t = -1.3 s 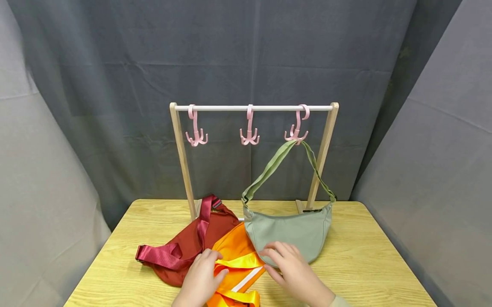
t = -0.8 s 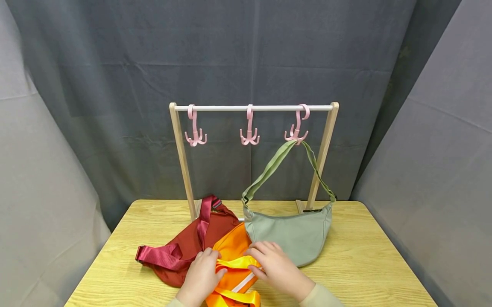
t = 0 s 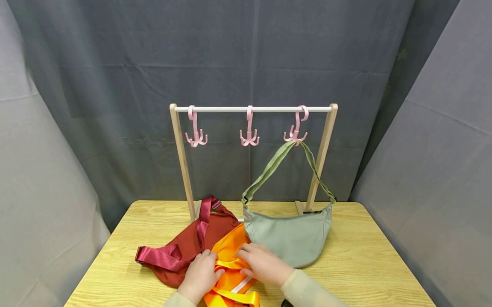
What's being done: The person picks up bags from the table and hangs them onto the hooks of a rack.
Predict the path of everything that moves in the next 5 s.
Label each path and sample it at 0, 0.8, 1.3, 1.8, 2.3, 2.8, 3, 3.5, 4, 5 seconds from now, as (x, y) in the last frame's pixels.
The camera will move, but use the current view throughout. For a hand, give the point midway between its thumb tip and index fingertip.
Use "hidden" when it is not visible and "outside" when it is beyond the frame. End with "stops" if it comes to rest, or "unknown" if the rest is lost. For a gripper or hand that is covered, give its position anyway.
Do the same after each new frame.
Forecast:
left hand: (229, 263) (231, 264) (232, 265) (234, 265) (239, 261) (240, 259) (241, 259) (240, 253) (240, 247) (240, 243)
right hand: (246, 261) (241, 263) (240, 266) (240, 266) (239, 264) (244, 261) (245, 258) (252, 252) (254, 248) (257, 242)

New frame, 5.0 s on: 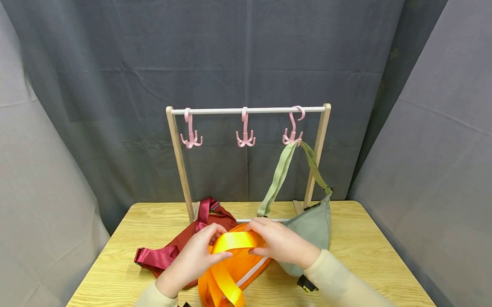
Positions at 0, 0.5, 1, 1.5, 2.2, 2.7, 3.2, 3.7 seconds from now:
orange waist bag: (234, 268) (233, 266) (233, 264) (234, 261) (233, 258) (231, 254) (229, 253) (227, 252)
left hand: (237, 242) (237, 239) (236, 229) (235, 220) (234, 205) (234, 193) (234, 186) (236, 179)
right hand: (255, 241) (257, 236) (262, 229) (266, 221) (269, 206) (269, 193) (271, 184) (273, 177)

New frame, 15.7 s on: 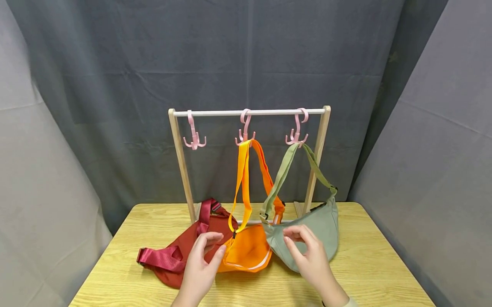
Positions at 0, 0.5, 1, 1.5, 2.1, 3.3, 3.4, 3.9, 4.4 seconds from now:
left hand: (232, 238) (234, 242) (229, 246) (223, 249) (209, 244) (202, 252) (202, 254) (198, 258) (198, 261)
right hand: (289, 233) (288, 237) (279, 241) (262, 243) (237, 238) (206, 247) (205, 249) (201, 253) (199, 257)

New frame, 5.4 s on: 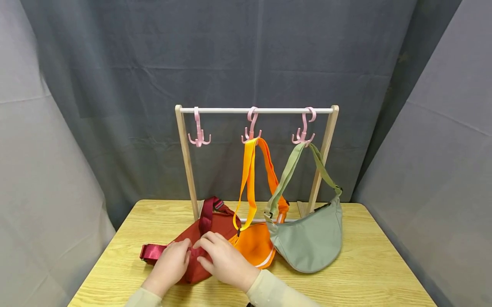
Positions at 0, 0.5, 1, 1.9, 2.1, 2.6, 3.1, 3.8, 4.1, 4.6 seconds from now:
dark red waist bag: (194, 244) (196, 246) (196, 247) (197, 248) (197, 249) (196, 251) (196, 254) stops
left hand: (199, 248) (202, 239) (202, 236) (205, 237) (206, 240) (208, 245) (207, 240) (205, 230) (204, 224) (198, 215)
right hand: (205, 250) (206, 244) (209, 238) (212, 231) (212, 233) (215, 233) (217, 231) (223, 219) (225, 214) (229, 205)

